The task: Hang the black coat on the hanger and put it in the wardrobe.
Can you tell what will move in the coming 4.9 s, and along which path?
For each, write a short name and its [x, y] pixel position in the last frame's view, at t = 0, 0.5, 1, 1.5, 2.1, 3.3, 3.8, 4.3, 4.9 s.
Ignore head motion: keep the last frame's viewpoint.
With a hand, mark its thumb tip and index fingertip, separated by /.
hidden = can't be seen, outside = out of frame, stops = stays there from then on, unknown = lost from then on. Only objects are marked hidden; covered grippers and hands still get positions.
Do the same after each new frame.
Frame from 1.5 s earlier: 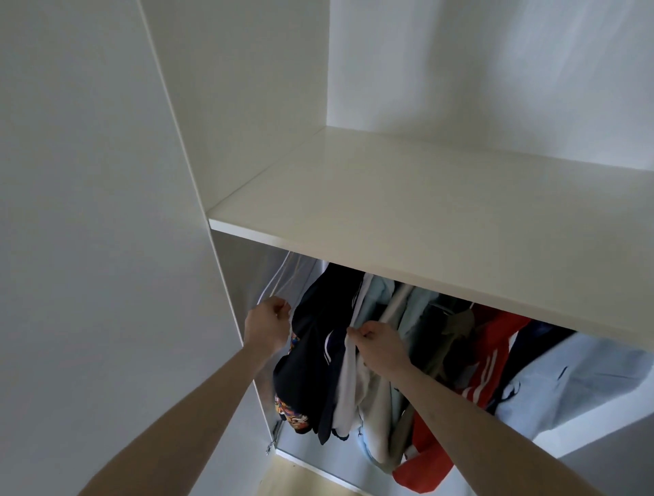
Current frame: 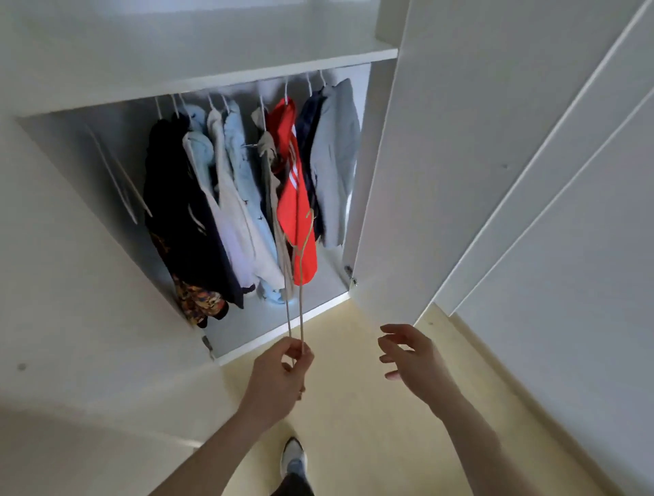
pink wire hanger: [297, 276] outside outside hidden hidden outside outside hidden hidden
left hand: [306, 349]/[305, 355] outside outside outside outside outside outside outside unknown
right hand: [379, 337]/[377, 327] outside outside outside unknown

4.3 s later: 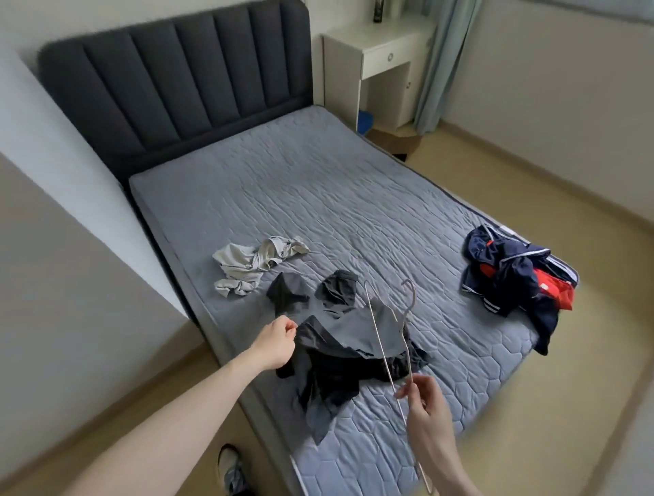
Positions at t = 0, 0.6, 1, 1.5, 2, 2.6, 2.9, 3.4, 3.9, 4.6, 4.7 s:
pink wire hanger: [400, 353] [96, 225] outside outside [116, 344] outside outside outside outside hidden hidden
black coat: [337, 343] [230, 429] outside outside outside outside outside hidden hidden hidden hidden
left hand: [291, 326]/[293, 328] [98, 292]/[115, 303] outside outside outside outside outside unknown
right hand: [410, 387]/[401, 386] [190, 366]/[211, 347] outside outside [134, 413]/[144, 406] outside outside outside outside unknown

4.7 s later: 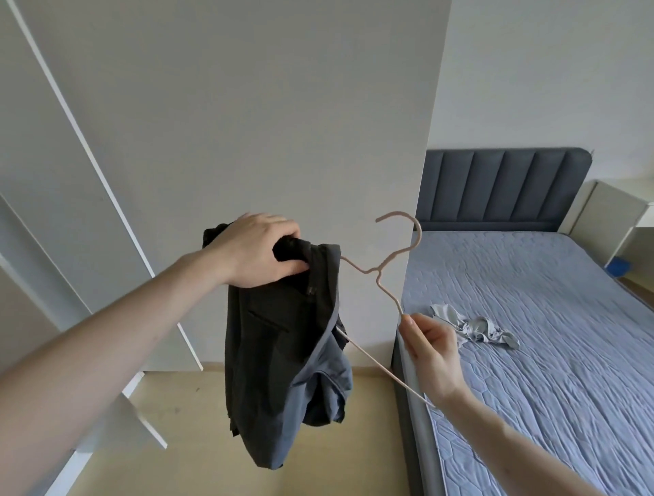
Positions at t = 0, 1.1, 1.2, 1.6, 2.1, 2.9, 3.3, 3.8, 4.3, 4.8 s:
pink wire hanger: [373, 302] [335, 275] [332, 277] [348, 275] [394, 249] [406, 235] [441, 193] [437, 206] [427, 181] [394, 191]
black coat: [286, 343] [272, 363] [275, 363] [345, 357] [423, 348] [434, 372] [464, 361] [455, 339] [451, 345] [432, 348]
left hand: [307, 265]/[292, 251] [252, 241]/[240, 243] [244, 243]/[232, 246] [255, 257]/[242, 269] [282, 242]/[305, 226] [300, 241]/[310, 215] [342, 272]/[344, 250] [328, 240]/[337, 217] [397, 236]/[397, 231] [346, 210]/[334, 223]
right hand: [403, 311]/[416, 347] [329, 340]/[327, 345] [349, 315]/[346, 323] [420, 221]/[416, 233] [514, 189]/[519, 215] [457, 291]/[461, 300] [427, 273]/[445, 283] [495, 230]/[495, 226] [471, 244]/[494, 264] [502, 247]/[496, 241]

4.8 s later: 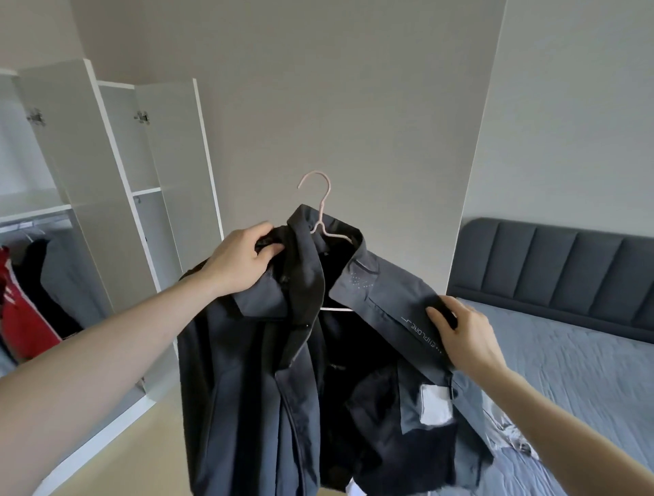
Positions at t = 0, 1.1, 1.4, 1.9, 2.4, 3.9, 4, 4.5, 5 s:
pink wire hanger: [325, 240] [312, 231] [306, 235] [311, 231] [295, 227] [153, 265] [132, 261] [34, 257] outside
black coat: [322, 363] [305, 350] [293, 355] [303, 349] [299, 343] [168, 345] [141, 344] [48, 335] outside
left hand: [280, 245]/[266, 250] [268, 243]/[266, 244] [263, 248]/[260, 252] [271, 246]/[265, 253] [256, 243]/[255, 249] [123, 289]/[131, 274] [99, 290]/[105, 273] outside outside
right hand: [430, 308]/[431, 303] [352, 280]/[383, 253] [381, 250]/[383, 253] [346, 302]/[379, 273] [379, 268]/[382, 280] [218, 305]/[227, 318] [196, 302]/[206, 315] [105, 299]/[105, 308] [56, 304]/[58, 312]

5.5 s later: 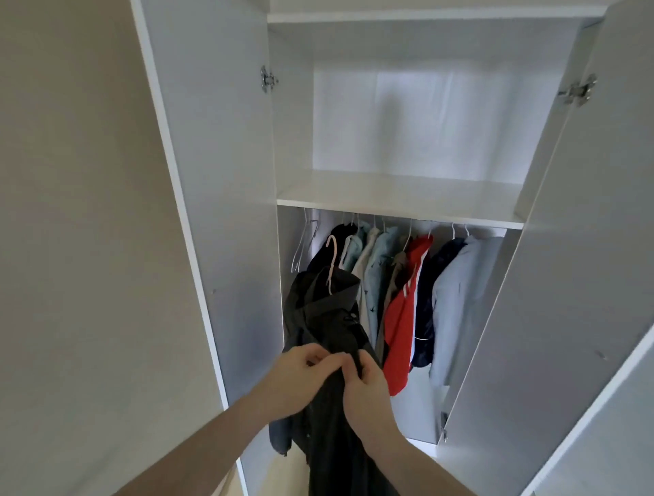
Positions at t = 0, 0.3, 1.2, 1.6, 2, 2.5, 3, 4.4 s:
pink wire hanger: [331, 274] [304, 252] [303, 249] [294, 245] [303, 239] [300, 238] [302, 240] [334, 223]
black coat: [327, 384] [314, 350] [297, 337] [292, 326] [296, 328] [301, 324] [295, 326] [327, 287]
black printed top: [329, 251] [329, 251] [329, 251] [329, 251] [329, 251] [338, 247] [332, 247] [348, 267]
dark jacket with white stripes: hidden hidden [334, 282] [332, 283] [345, 291] [353, 294] [338, 295] [370, 297]
left hand: [345, 353]/[341, 365] [319, 308]/[317, 315] [293, 287]/[295, 289] [285, 282]/[287, 285] [293, 273]/[295, 277] [290, 272]/[291, 275] [290, 275]/[290, 277] [330, 250]/[331, 252]
right hand: [348, 356]/[337, 363] [314, 324]/[308, 320] [344, 270]/[334, 251] [340, 269]/[337, 271] [360, 271]/[357, 271] [357, 275]/[344, 269] [338, 270]/[334, 273] [373, 272]/[369, 274]

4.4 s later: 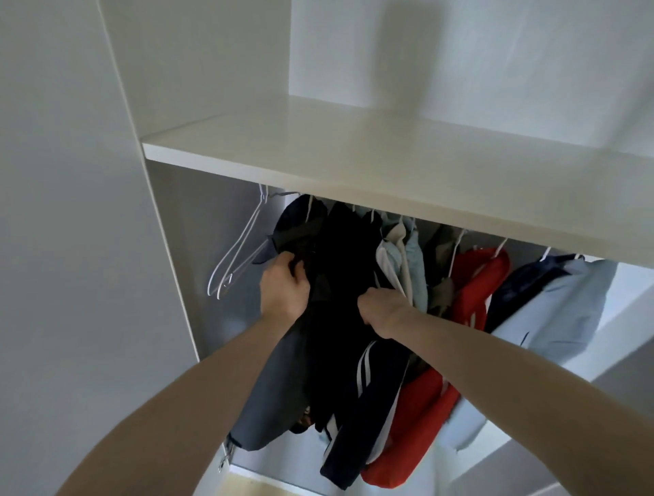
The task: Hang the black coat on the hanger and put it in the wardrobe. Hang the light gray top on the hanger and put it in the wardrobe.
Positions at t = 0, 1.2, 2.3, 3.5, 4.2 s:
pink wire hanger: [243, 245] [251, 239] [214, 314] hidden hidden
dark jacket with white stripes: [368, 373] [346, 364] [330, 362] hidden hidden
left hand: [296, 265]/[298, 271] [239, 277]/[234, 269] [181, 428]/[188, 440] unknown
right hand: [379, 315]/[372, 315] [350, 321]/[334, 313] [327, 426]/[300, 408] unknown

